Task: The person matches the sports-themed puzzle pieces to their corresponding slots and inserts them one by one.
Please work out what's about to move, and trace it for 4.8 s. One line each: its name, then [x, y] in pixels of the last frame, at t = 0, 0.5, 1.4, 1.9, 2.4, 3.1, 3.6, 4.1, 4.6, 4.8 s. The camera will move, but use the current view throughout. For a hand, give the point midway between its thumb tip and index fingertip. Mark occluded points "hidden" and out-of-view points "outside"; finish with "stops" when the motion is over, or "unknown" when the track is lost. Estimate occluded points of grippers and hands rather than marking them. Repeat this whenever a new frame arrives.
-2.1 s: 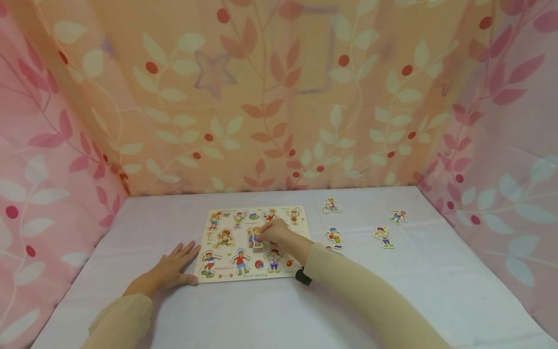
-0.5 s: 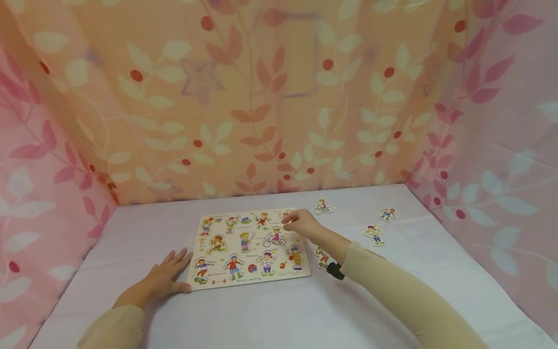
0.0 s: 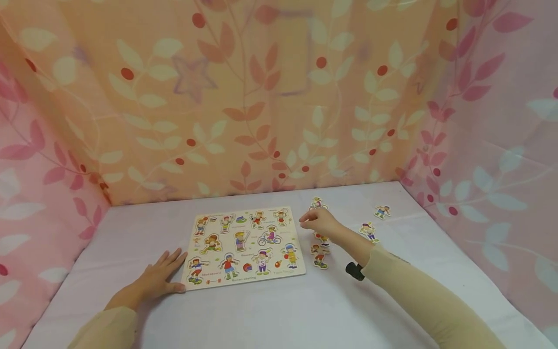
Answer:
cyclist puzzle piece: [316, 204] [316, 204] [316, 204] [317, 205] [318, 205] [318, 207] [322, 211] [318, 214] [307, 219] [300, 222]
right hand: [300, 224] [324, 220] [325, 207] [320, 204] [317, 207] [319, 209] [323, 213] [318, 215] [306, 219] [299, 222]

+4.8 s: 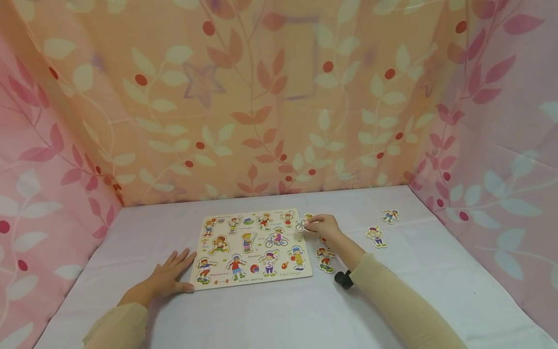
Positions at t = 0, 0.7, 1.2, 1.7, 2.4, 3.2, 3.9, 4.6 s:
cyclist puzzle piece: [306, 224] [284, 235] [277, 238] stops
right hand: [305, 225] [284, 233] [275, 239] [274, 240] [301, 226] [321, 241] [324, 255] [325, 258]

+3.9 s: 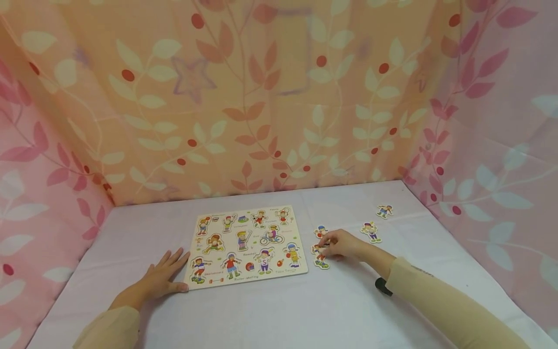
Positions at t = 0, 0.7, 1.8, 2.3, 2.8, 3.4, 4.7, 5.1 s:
skateboarder puzzle piece: [321, 256] [322, 256] [292, 254] [273, 253] [259, 256] [241, 258] [212, 268] [207, 269]
right hand: [320, 252] [321, 255] [291, 249] [273, 250] [258, 253] [239, 256] [209, 266] [205, 267]

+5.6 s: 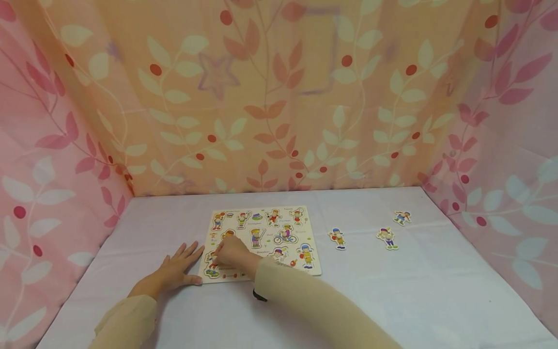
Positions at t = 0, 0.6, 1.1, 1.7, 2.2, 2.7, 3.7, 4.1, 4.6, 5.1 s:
right hand: [213, 263] [222, 251] [260, 241] [314, 230] [341, 227] [365, 220] [408, 210] [404, 212] [403, 216] [402, 218]

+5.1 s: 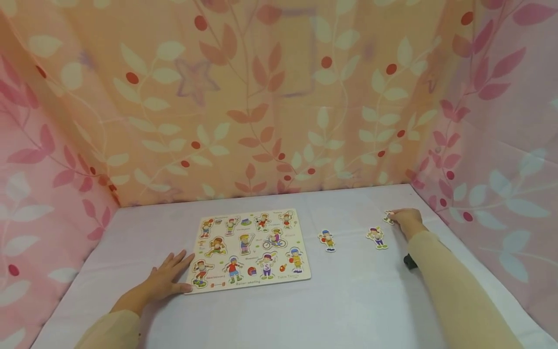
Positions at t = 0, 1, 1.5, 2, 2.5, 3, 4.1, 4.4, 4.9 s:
roller skater puzzle piece: [391, 217] [383, 222] [376, 225] [364, 228] [347, 232] [328, 235] [271, 254] [257, 259] [239, 266]
right hand: [391, 216] [382, 222] [374, 226] [361, 229] [344, 234] [324, 235] [265, 253] [250, 259] [234, 268]

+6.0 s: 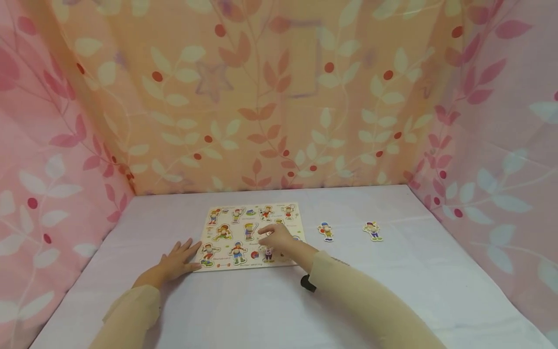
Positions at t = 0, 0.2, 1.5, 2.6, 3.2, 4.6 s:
baseball player puzzle piece: [372, 231] [372, 231] [372, 231] [372, 230] [372, 230] [348, 231]
right hand: [256, 239] [270, 230] [348, 210] [372, 230] [372, 233] [348, 234]

